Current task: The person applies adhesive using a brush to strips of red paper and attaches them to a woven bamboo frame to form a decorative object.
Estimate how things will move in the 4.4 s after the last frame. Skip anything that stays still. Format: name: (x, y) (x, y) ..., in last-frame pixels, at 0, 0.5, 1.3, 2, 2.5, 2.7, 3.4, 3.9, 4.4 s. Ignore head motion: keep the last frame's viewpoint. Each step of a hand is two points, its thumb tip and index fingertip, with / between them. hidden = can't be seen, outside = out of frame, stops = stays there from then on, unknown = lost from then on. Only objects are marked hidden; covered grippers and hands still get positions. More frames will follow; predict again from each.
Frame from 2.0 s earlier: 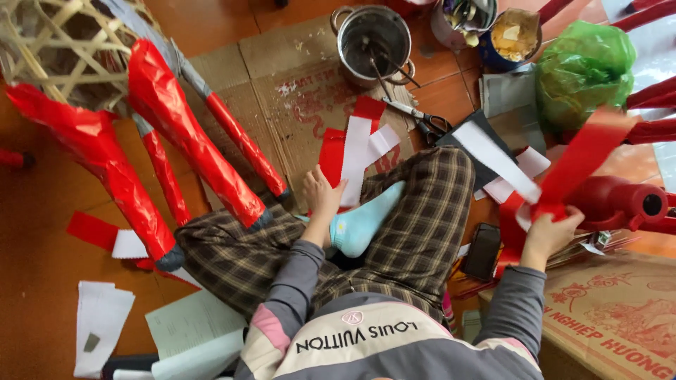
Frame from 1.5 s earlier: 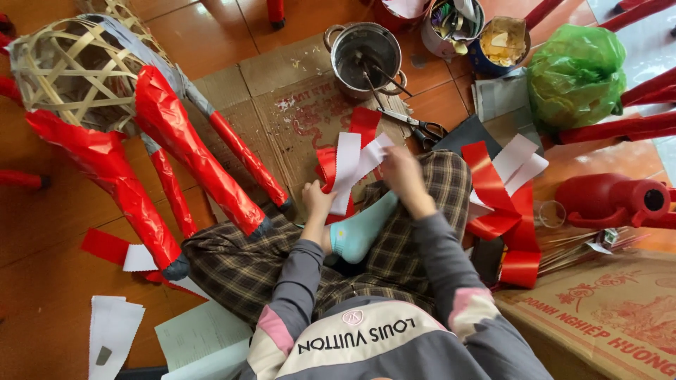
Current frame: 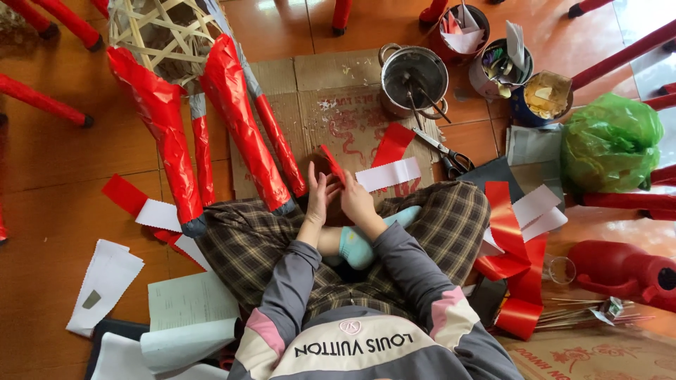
thin glue brush: (413, 107) (413, 107) (409, 127) (356, 168) (345, 162) (368, 196) (362, 202) (356, 182) (366, 145)
red paper strip with white back: hidden hidden (342, 180) (339, 171) (338, 162) stops
stack of red paper strips with white backs: (333, 166) (348, 188) (353, 178) (340, 168) stops
left hand: (320, 171)/(310, 163) (340, 196)/(350, 172) (336, 190)/(333, 186) (333, 180)/(328, 175) (329, 192)/(333, 183) (328, 192)/(333, 184) (325, 194)/(333, 186) (353, 216)/(339, 204) (353, 217)/(341, 207)
right hand: (343, 191)/(345, 170) (350, 195)/(350, 182) (413, 157)/(415, 140) (373, 193)/(365, 180) (370, 190)/(356, 172) (402, 205)/(390, 203) (389, 197)/(382, 202) (387, 187)/(378, 186) (390, 166)/(381, 157)

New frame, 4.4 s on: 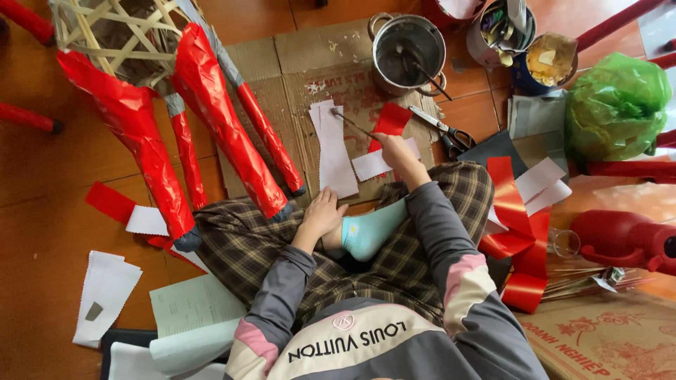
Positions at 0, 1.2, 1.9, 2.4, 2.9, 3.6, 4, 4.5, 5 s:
woven bamboo horse frame with red legs: (137, 74) (137, 74) (137, 74) (137, 74) (137, 74) (137, 74) (137, 74) (158, 106) (144, 92)
thin glue brush: (356, 126) (345, 167) (341, 123) (387, 84) (415, 95) stops
red paper strip with white back: (333, 148) (333, 148) (333, 148) (315, 146) (304, 167) (170, 131) (175, 142) (180, 129) (164, 118)
left hand: (348, 204)/(335, 193) (342, 202)/(334, 191) (341, 202)/(335, 194) (313, 186)/(312, 174) (277, 194)/(276, 197) (61, 171)/(87, 171) (70, 173)/(99, 173) (79, 151)/(103, 156) (64, 151)/(84, 144)
right hand: (383, 145)/(373, 136) (374, 160)/(372, 159) (362, 138)/(362, 136) (393, 102)/(380, 97) (327, 176)/(329, 167) (237, 104)/(236, 113) (234, 113)/(234, 122) (232, 105)/(238, 114) (236, 94)/(229, 70)

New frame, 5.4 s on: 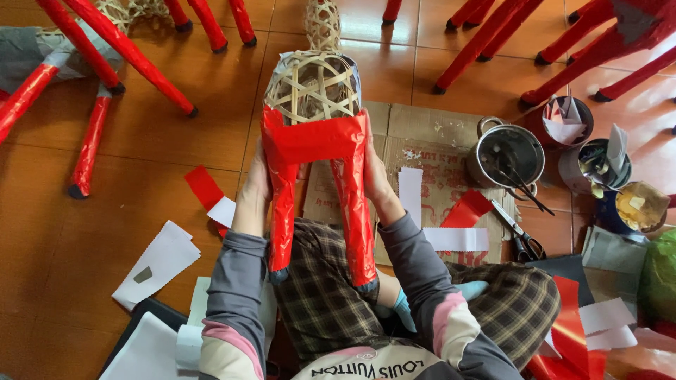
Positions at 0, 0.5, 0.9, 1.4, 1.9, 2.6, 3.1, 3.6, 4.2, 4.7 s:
thin glue brush: (509, 184) (509, 184) (540, 169) (514, 159) (444, 185) (451, 238) (455, 232) (450, 191) (469, 180) (537, 195)
left hand: (218, 150)/(232, 141) (267, 214)/(270, 209) (416, 274)/(423, 267) (420, 252)/(423, 233) (414, 248)/(413, 232) (406, 238)/(414, 230) (401, 237)/(411, 227) (425, 259)/(425, 239) (425, 260)/(422, 241) (408, 233)/(410, 231)
right hand: (368, 123)/(362, 106) (454, 166)/(452, 157) (541, 184)/(539, 185) (515, 194)/(509, 190) (461, 206)/(457, 208) (477, 240)/(477, 240) (481, 238)/(479, 237) (470, 210)/(469, 209) (475, 197)/(473, 191) (521, 202)/(506, 192)

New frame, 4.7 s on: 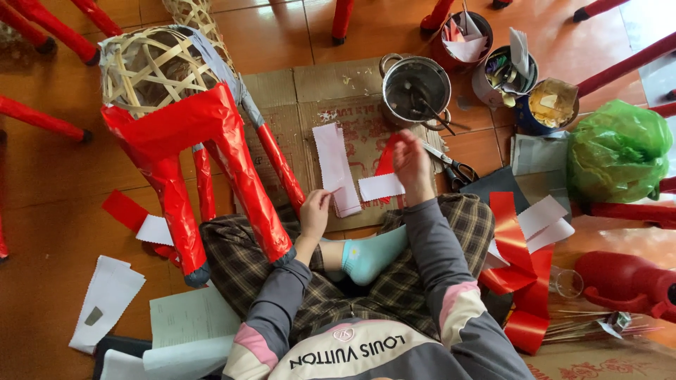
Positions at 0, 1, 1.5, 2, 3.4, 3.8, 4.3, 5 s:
woven bamboo horse frame with red legs: (174, 106) (174, 106) (174, 106) (182, 119) (174, 123) (168, 118) (159, 105) (159, 105)
thin glue brush: (438, 116) (438, 116) (438, 116) (438, 116) (438, 116) (438, 116) (416, 107) (355, 112)
red paper strip with white back: (174, 126) (174, 126) (174, 126) (187, 155) (181, 155) (170, 150) (160, 135) (160, 135)
red paper strip with white back: (334, 164) (239, 190) (173, 118) (177, 118) (167, 121) (159, 114) (151, 101) (151, 101)
left hand: (328, 196)/(329, 194) (156, 240)/(152, 237) (61, 166)/(53, 140) (68, 153)/(56, 128) (124, 155)/(152, 154) (108, 137)/(132, 146) (144, 276)/(169, 242) (325, 208)/(328, 195)
right hand: (418, 135)/(403, 129) (290, 144)/(286, 153) (220, 93)/(228, 127) (234, 91)/(232, 109) (193, 119)/(182, 88) (229, 121)/(223, 89) (433, 123)/(428, 123) (376, 135)/(373, 123)

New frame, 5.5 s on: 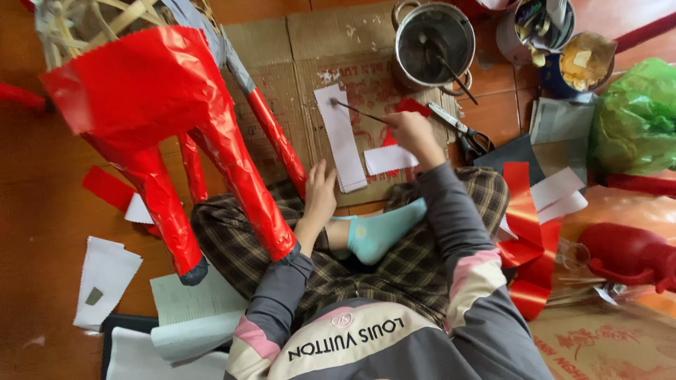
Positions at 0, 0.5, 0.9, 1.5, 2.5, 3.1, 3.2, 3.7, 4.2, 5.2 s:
thin glue brush: (361, 113) (372, 167) (362, 137) (353, 110) (441, 95) stops
red paper strip with white back: (146, 119) (146, 119) (146, 119) (146, 119) (146, 119) (146, 119) (146, 119) (146, 119) (146, 119) (155, 136)
red paper strip with white back: (129, 76) (129, 76) (129, 76) (129, 76) (129, 76) (129, 76) (129, 76) (129, 76) (129, 76) (141, 102)
red paper strip with white back: (340, 137) (340, 137) (340, 137) (340, 137) (336, 141) (333, 135) (332, 137) (322, 158) (282, 181) (97, 61)
left hand: (327, 187)/(335, 171) (328, 181)/(335, 163) (343, 190)/(342, 169) (348, 195)/(341, 174) (338, 176)/(338, 173) (339, 170)/(335, 165) (331, 168)/(327, 164) (312, 212)/(311, 209) (223, 249)/(214, 251) (9, 111)/outside
right hand: (391, 131)/(381, 119) (400, 159)/(394, 159) (392, 143)/(389, 140) (373, 126)/(368, 119) (398, 111)/(389, 108) (354, 146)/(348, 144) (349, 150)/(344, 148) (326, 144)/(328, 136) (316, 141)/(314, 135) (192, 49)/(159, 10)

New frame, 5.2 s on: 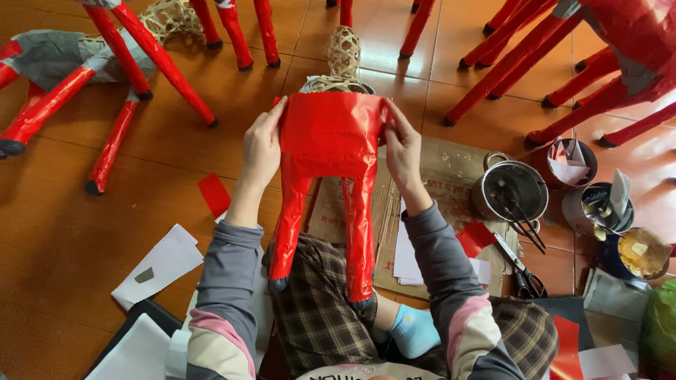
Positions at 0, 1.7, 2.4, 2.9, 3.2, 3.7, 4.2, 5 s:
woven bamboo horse frame with red legs: (331, 129) (342, 118) (373, 118) (385, 141) (386, 123) (406, 97) stops
thin glue brush: (523, 231) (523, 231) (523, 231) (523, 231) (523, 231) (531, 187) (526, 177) (432, 183)
red paper strip with white back: (328, 166) (338, 150) hidden hidden hidden hidden hidden hidden
red paper strip with white back: (330, 142) (341, 125) hidden hidden hidden hidden hidden hidden
red paper strip with white back: (333, 112) (344, 96) (374, 166) (402, 217) (398, 197) (392, 167) stops
left hand: (274, 118)/(285, 96) (290, 189)/(296, 168) (339, 205)/(336, 188) (342, 187)/(347, 179) (344, 190)/(343, 182) (383, 225)/(384, 221) (402, 241)/(406, 238) (386, 235)/(391, 229)
right hand: (388, 126)/(387, 101) (393, 200)/(369, 183) (389, 231)/(392, 219) (381, 225)/(383, 221) (378, 216)/(380, 203) (491, 192)/(487, 190) (505, 208)/(502, 207) (435, 211)/(428, 204)

